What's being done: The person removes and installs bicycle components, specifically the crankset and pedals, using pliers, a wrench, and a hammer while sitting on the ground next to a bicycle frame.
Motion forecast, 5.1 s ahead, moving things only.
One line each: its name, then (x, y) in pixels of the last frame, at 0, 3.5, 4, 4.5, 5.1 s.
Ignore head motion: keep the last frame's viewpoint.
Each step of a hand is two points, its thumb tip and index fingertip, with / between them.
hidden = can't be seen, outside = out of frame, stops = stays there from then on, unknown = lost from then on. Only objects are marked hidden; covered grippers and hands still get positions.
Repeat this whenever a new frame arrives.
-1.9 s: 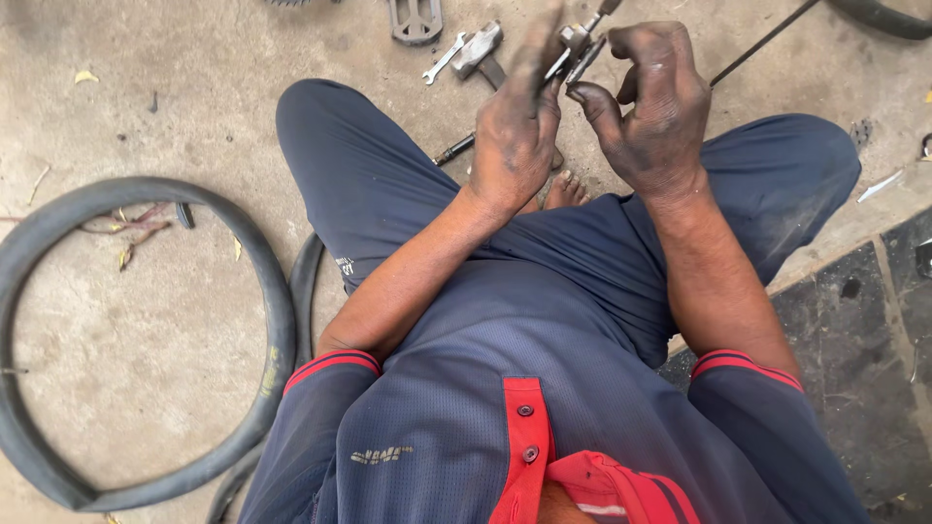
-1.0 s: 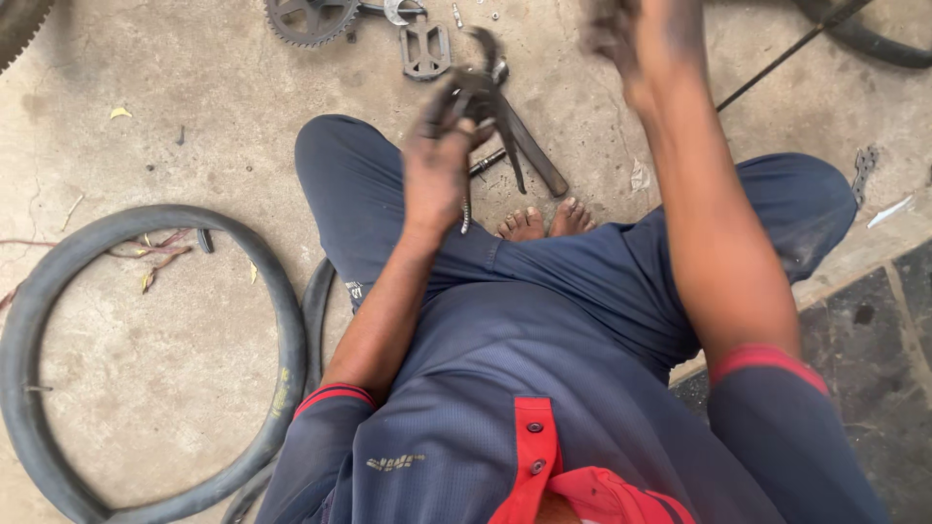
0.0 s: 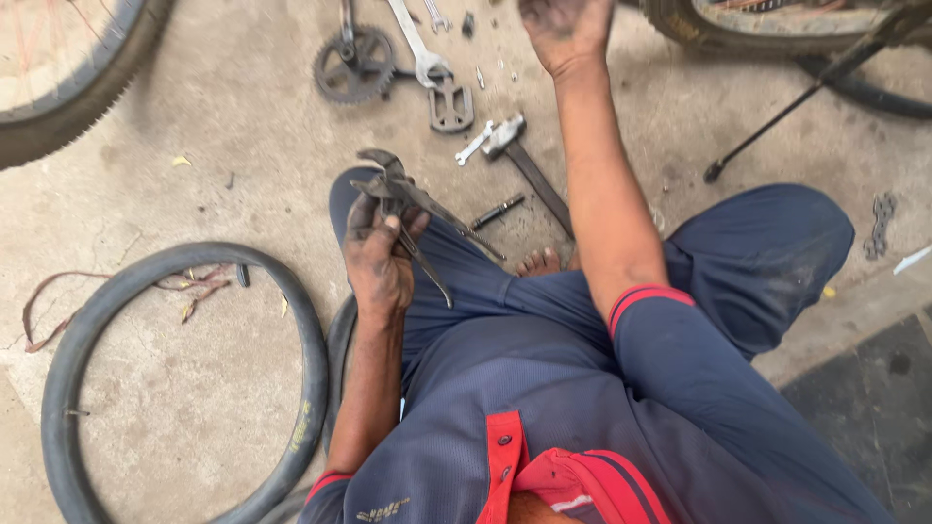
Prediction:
metal slip-joint pliers: (408, 207) (391, 213) (376, 194) (469, 209) (498, 202)
left hand: (393, 219)/(381, 183) (368, 225)/(359, 189) (351, 204)/(345, 178) (444, 223)/(450, 197) (481, 203)/(492, 169)

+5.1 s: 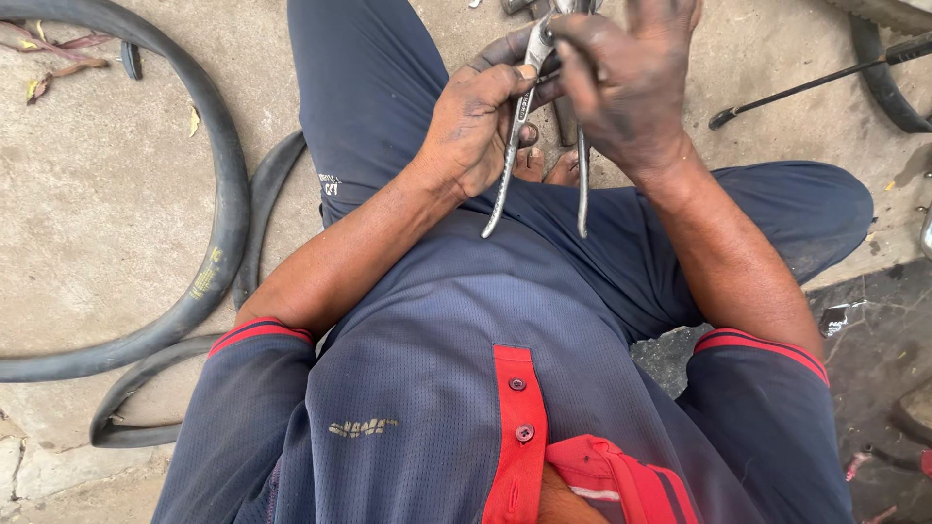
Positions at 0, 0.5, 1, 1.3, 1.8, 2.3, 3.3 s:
metal slip-joint pliers: (546, 80) (540, 26) outside outside outside outside outside
left hand: (525, 73)/(547, 30) outside outside outside outside outside outside
right hand: (586, 46)/(577, 33) (553, 75)/(543, 66) (545, 62)/(562, 47) (543, 46)/(564, 25) (563, 42)/(573, 32) (561, 23)/(573, 10) (555, 30)/(560, 11)

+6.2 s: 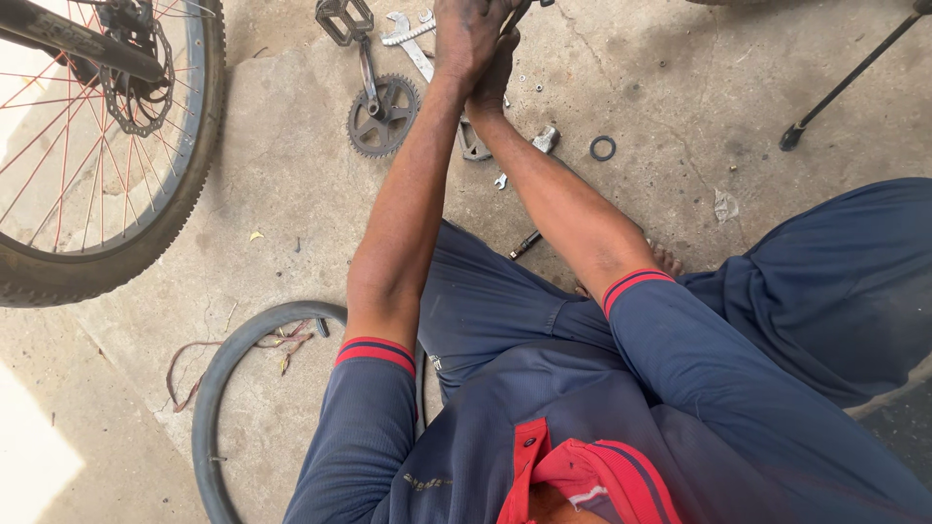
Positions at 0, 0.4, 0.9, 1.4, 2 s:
right hand: outside (496, 18)/(497, 14) (465, 16)/(499, 11) (483, 3)/outside (467, 8)/outside

